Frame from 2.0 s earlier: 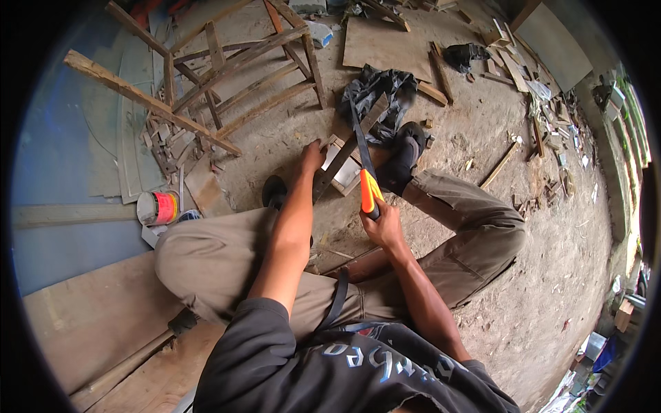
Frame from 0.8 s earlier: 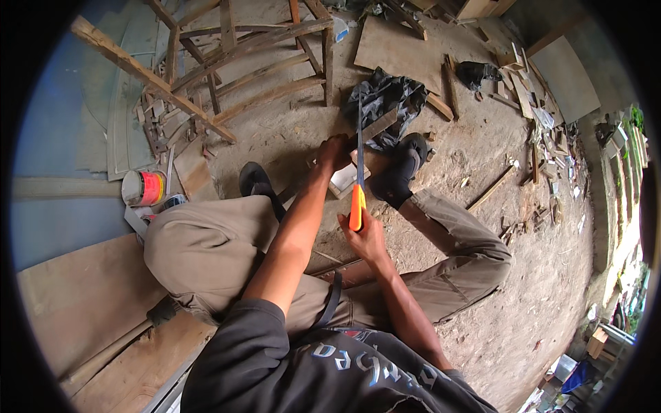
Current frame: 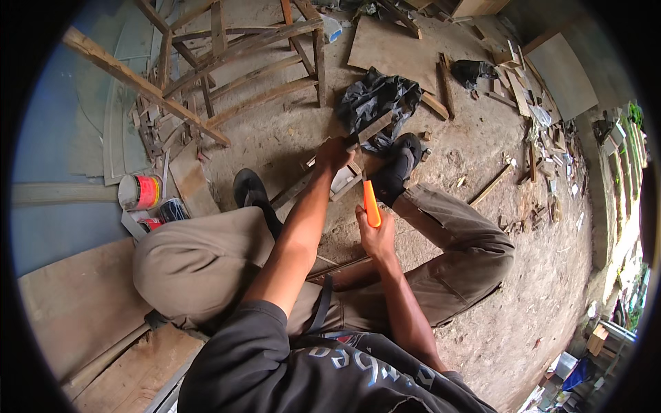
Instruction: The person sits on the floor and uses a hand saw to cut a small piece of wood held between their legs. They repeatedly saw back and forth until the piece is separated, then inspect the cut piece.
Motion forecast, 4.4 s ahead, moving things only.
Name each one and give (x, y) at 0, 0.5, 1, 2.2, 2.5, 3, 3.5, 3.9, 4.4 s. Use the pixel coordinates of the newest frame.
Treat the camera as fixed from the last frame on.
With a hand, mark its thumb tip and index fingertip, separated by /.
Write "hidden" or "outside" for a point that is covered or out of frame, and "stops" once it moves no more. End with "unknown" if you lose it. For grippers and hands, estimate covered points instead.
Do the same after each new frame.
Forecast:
hand saw with orange handle: (365, 176) (369, 176) (369, 171) (365, 168) (378, 189) (373, 217) (364, 171) (352, 171) (358, 163)
right hand: (359, 211)/(365, 222) (369, 202)/(373, 215) (379, 190)/(385, 208) (374, 218)/(377, 224) (384, 248)/(385, 248) (374, 260)/(378, 262) (365, 212)/(367, 214) (347, 211)/(356, 224) (348, 198)/(360, 208)

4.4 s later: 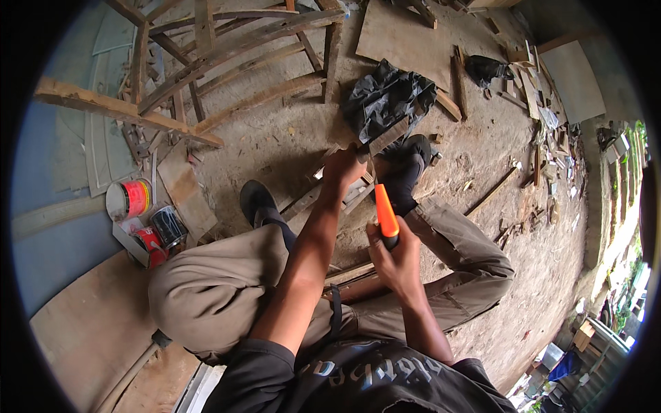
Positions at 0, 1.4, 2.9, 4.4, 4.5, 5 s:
hand saw with orange handle: (378, 186) (366, 179) (366, 191) (402, 211) (404, 213) (393, 216)
long dark wooden slat: (343, 170) (328, 166) (338, 152) (347, 174) (349, 176) (349, 170)
left hand: (361, 158)/(351, 152) (356, 152)/(347, 143) (358, 151)/(352, 146) (369, 167)/(360, 161) (367, 168)/(359, 162) (369, 172)/(363, 166)
right hand: (367, 227)/(378, 235) (346, 180)/(359, 199) (349, 242)/(364, 248) (410, 243)/(405, 250) (412, 242)/(407, 250) (396, 248)/(397, 252)

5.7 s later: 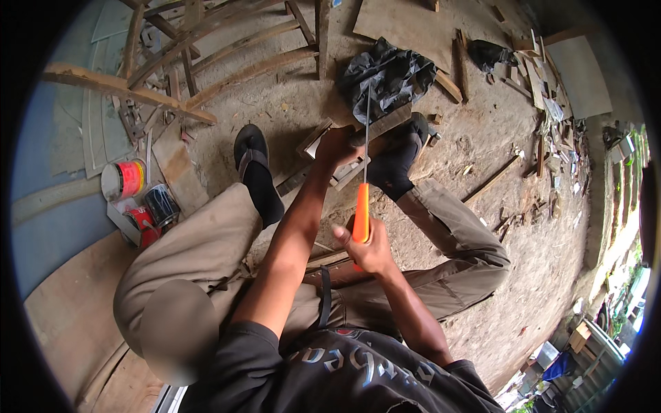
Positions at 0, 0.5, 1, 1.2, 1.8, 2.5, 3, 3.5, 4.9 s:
hand saw with orange handle: (366, 181) (385, 182) (370, 157) (387, 103) (395, 65) (396, 64) (415, 145) (400, 231) (402, 250)
long dark wooden slat: (341, 149) (348, 157) (343, 158) (350, 155) (347, 155) (347, 154) (345, 158) (339, 147) (335, 117)
left hand: (366, 146)/(357, 138) (375, 151)/(364, 144) (370, 147)/(360, 142) (376, 150)/(363, 143) (378, 143)/(363, 134) (359, 130)/(356, 133) (361, 132)/(354, 139) (363, 144)/(345, 129) (367, 105)/(346, 88)
right hand: (335, 228)/(355, 241) (374, 199)/(378, 215) (361, 117)/(357, 133) (385, 41)/(380, 56) (404, 4)/(406, 8) outside/(406, 4) (412, 201)/(407, 204) (388, 278)/(394, 283) (391, 299)/(398, 299)

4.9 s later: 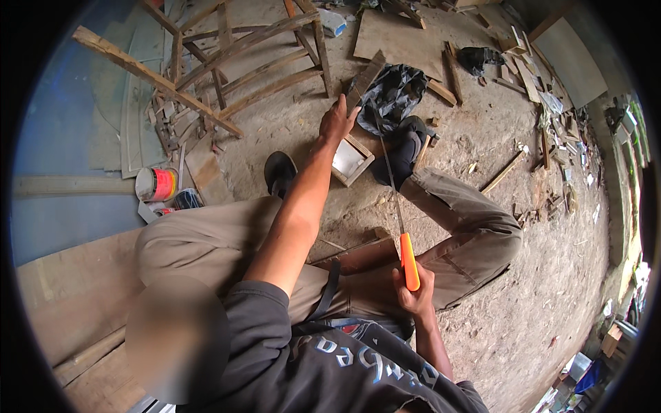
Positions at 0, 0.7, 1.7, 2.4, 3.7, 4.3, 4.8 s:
hand saw with orange handle: (401, 222) (389, 188) (372, 154) (384, 179) (363, 143) (360, 124) (404, 179)
long dark wooden slat: (337, 124) (343, 125) (345, 119) (348, 115) (335, 114) (332, 113) (337, 130)
left hand: (362, 110)/(343, 99) (358, 102)/(360, 116) (351, 95)/(353, 109) (350, 97)/(347, 104) (337, 91)/(341, 106) (348, 110)/(338, 115) (352, 129)/(341, 115)
right hand: (396, 272)/(403, 273) (384, 247)/(389, 239) (361, 198)/(368, 201) (382, 224)/(389, 235) (360, 187)/(368, 188) (361, 172)/(370, 168) (407, 209)/(407, 222)

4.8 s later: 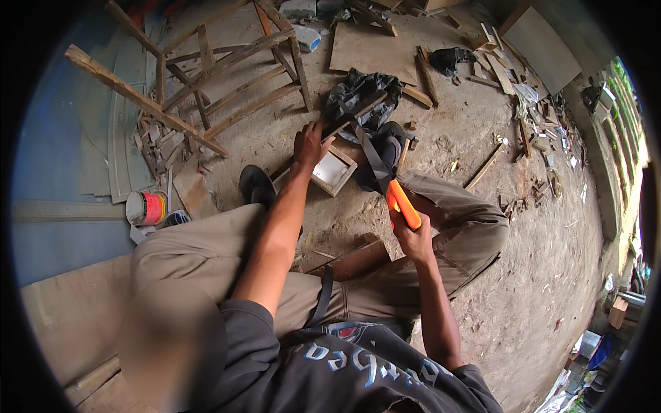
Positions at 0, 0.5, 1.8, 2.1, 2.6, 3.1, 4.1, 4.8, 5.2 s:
hand saw with orange handle: (386, 181) (372, 206) (380, 216) (373, 215) (370, 199) (369, 197) (393, 196) (384, 194) (369, 198)
long dark wooden slat: (318, 142) (318, 156) (318, 173) (320, 171) (321, 170) (321, 173) (319, 173) (316, 158) (313, 157)
left hand: (333, 140)/(321, 128) (340, 153)/(329, 149) (334, 172)/(330, 170) (336, 168)/(331, 169) (338, 171)/(331, 168) (340, 166)/(334, 164) (344, 174)/(333, 170) (333, 149)/(326, 153) (337, 147)/(331, 153)
right hand: (392, 209)/(393, 223) (378, 235)/(381, 249) (395, 245)/(393, 263) (383, 246)/(381, 262) (374, 226)/(374, 241) (377, 220)/(377, 235) (398, 228)/(403, 238) (389, 230)/(395, 238) (371, 230)/(375, 238)

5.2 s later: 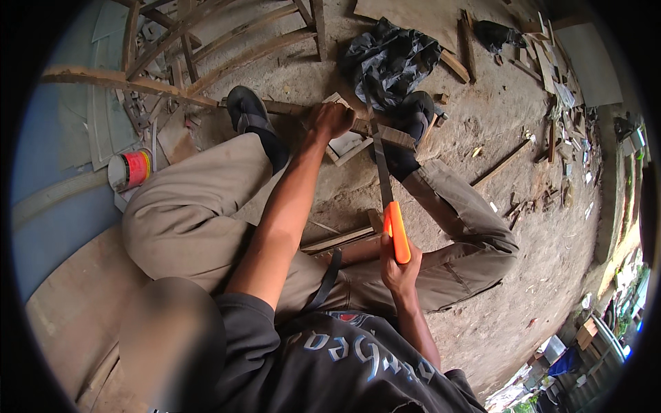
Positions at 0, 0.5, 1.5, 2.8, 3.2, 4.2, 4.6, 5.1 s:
hand saw with orange handle: (387, 194) (389, 195) (384, 216) (380, 178) (380, 150) (378, 135) (382, 154) (385, 155)
right hand: (383, 235)/(386, 241) (388, 239)/(390, 242) (382, 260)/(382, 262) (375, 201)/(378, 216) (377, 192)/(379, 209) (375, 168)/(377, 186) (383, 187)/(384, 202) (384, 192)/(384, 209)

